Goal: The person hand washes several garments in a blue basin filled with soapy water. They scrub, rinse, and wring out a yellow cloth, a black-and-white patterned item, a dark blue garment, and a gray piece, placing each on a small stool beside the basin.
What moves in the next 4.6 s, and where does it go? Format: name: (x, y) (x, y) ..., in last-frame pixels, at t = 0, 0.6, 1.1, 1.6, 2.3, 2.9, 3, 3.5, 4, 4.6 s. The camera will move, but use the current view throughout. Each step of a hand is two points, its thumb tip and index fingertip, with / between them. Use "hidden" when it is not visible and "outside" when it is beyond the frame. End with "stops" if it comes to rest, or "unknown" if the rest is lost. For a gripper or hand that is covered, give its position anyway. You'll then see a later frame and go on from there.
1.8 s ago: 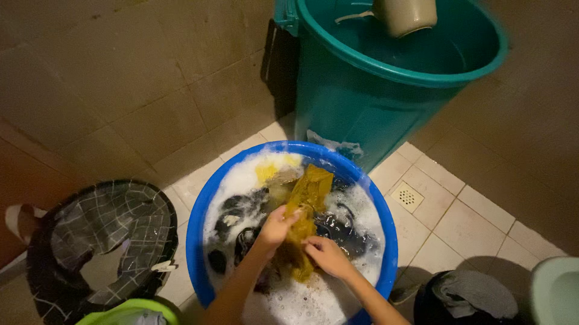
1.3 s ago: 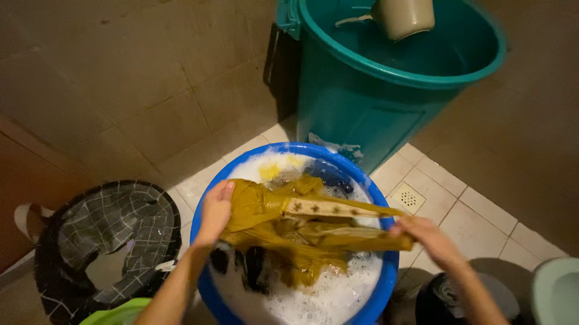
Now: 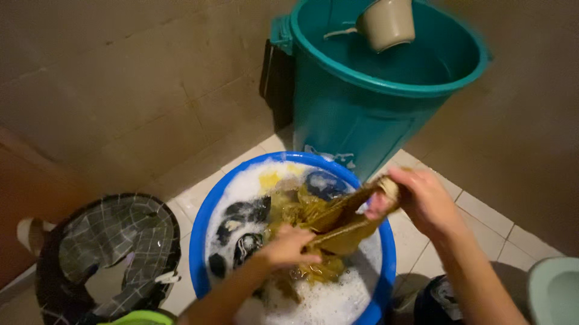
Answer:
mustard yellow garment: (324, 230) (339, 204) (327, 229) (313, 240) (345, 186) (306, 239) (309, 228) (307, 246) (337, 179) (388, 147)
left hand: (320, 262)/(309, 246) (284, 170)/(286, 164) (310, 201)/(302, 190) (314, 225)/(305, 224) (338, 161)/(333, 162) (293, 204)/(291, 197) (286, 226)/(284, 219) (293, 261)/(284, 231) (353, 208)/(296, 161) (294, 190)/(294, 169)
right hand: (401, 167)/(390, 195) (449, 165)/(438, 167) (348, 191)/(349, 194) (332, 231)/(335, 227) (368, 162)/(366, 157) (325, 216)/(327, 203) (320, 238)/(314, 223) (319, 222)/(313, 217) (372, 92)/(354, 91) outside/(569, 16)

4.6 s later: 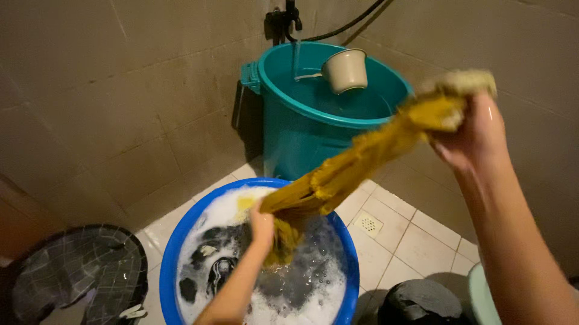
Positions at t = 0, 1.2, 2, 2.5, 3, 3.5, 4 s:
mustard yellow garment: (344, 172) (261, 236) (257, 218) (251, 224) (280, 246) (429, 284) outside
left hand: (270, 213)/(269, 194) (262, 235)/(274, 238) (236, 207)/(240, 203) (280, 202)/(285, 207) (301, 227)/(293, 226) (356, 261)/(367, 248) outside/(427, 306)
right hand: (464, 82)/(444, 83) (298, 222)/(276, 214) (310, 192)/(313, 184) (266, 261)/(263, 253) (263, 298)/(264, 298) (446, 249)/(443, 247) outside/(484, 320)

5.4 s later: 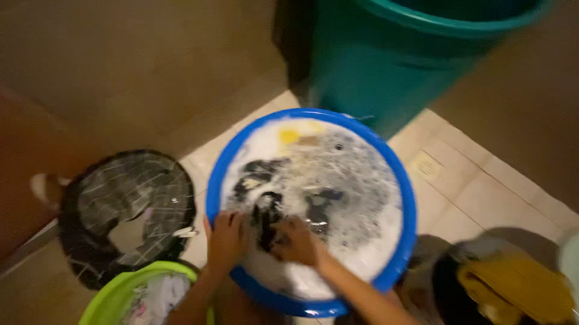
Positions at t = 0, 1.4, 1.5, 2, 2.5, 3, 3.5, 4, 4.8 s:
black garment with white stripes: (268, 219) (360, 181) (350, 186) (314, 197) (309, 161) (299, 220) (303, 204) (307, 199) (314, 187)
left hand: (248, 230)/(241, 212) (343, 207)/(335, 181) (349, 202)/(338, 185) (305, 162)/(303, 152) (218, 128)/(222, 134) (259, 219)/(256, 221) (288, 234)/(279, 222) (263, 174)/(256, 173) (299, 178)/(288, 180)
right hand: (278, 252)/(277, 225) (364, 139)/(363, 131) (360, 143)/(361, 130) (331, 202)/(338, 185) (392, 147)/(387, 133) (327, 246)/(326, 237) (332, 220)/(336, 210) (342, 164)/(347, 159) (360, 179)/(360, 164)

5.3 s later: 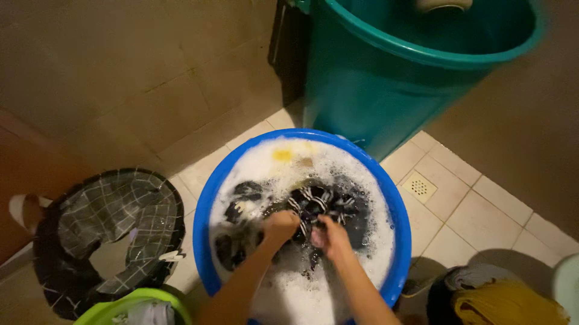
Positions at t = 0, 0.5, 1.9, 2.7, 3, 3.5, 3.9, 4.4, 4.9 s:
black garment with white stripes: (312, 215) (298, 200) hidden (354, 178) (319, 199) (299, 212) (309, 201) (331, 176) (393, 138)
left hand: (296, 216)/(290, 216) (275, 167)/(274, 164) (290, 209)/(298, 201) (208, 145)/(223, 142) (223, 178)/(239, 171) (259, 220)/(261, 204) (278, 222)/(273, 197) (330, 220)/(297, 160) (324, 190)/(307, 161)
right hand: (321, 216)/(321, 220) (322, 228)/(335, 198) (334, 210)/(330, 199) (515, 138)/(484, 134) (430, 176)/(409, 167) (335, 209)/(330, 203) (332, 210)/(327, 205) (358, 138)/(354, 130) (532, 52)/(522, 38)

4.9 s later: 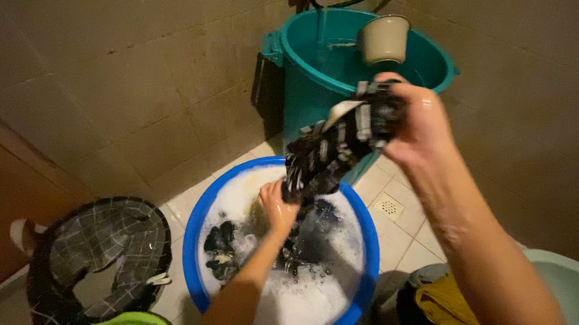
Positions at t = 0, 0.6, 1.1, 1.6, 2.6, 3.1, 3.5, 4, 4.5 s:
black garment with white stripes: (335, 149) (302, 174) (286, 192) (266, 186) (313, 181) (304, 203) (289, 189) (295, 222) (304, 219)
left hand: (293, 199)/(278, 175) (298, 165)/(299, 147) (253, 195)/(264, 190) (273, 166)/(280, 169) (249, 203)/(285, 197) (301, 176)/(303, 170) (271, 161)/(286, 164) (324, 207)/(322, 203) (319, 214)/(308, 203)
right hand: (393, 89)/(385, 82) (332, 194)/(308, 203) (325, 174)/(316, 170) (266, 215)/(260, 199) (351, 154)/(336, 150) (342, 201)/(309, 193) (294, 197)/(308, 190) (262, 267)/(262, 254) (247, 253)/(235, 242)

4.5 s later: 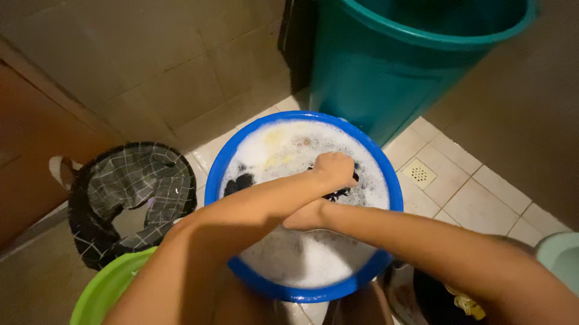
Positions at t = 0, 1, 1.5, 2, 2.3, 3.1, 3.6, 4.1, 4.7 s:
black garment with white stripes: (338, 190) (524, 257) outside outside outside (486, 318) hidden hidden hidden
black garment with cream print: (238, 186) (238, 186) (238, 186) (238, 186) (238, 186) (238, 186) (262, 195) (294, 186) (334, 155)
left hand: (355, 185)/(344, 172) (482, 191)/(486, 190) outside/(481, 302) (486, 321)/(486, 304) outside (245, 202)/(241, 187) (222, 204)/(207, 188) (230, 200)/(225, 182) (280, 186)/(279, 170)
right hand: (275, 218)/(263, 206) outside outside outside/(571, 320) outside (309, 218)/(307, 206) (287, 204)/(286, 178) (308, 193)/(309, 180) (374, 133)/(381, 119)

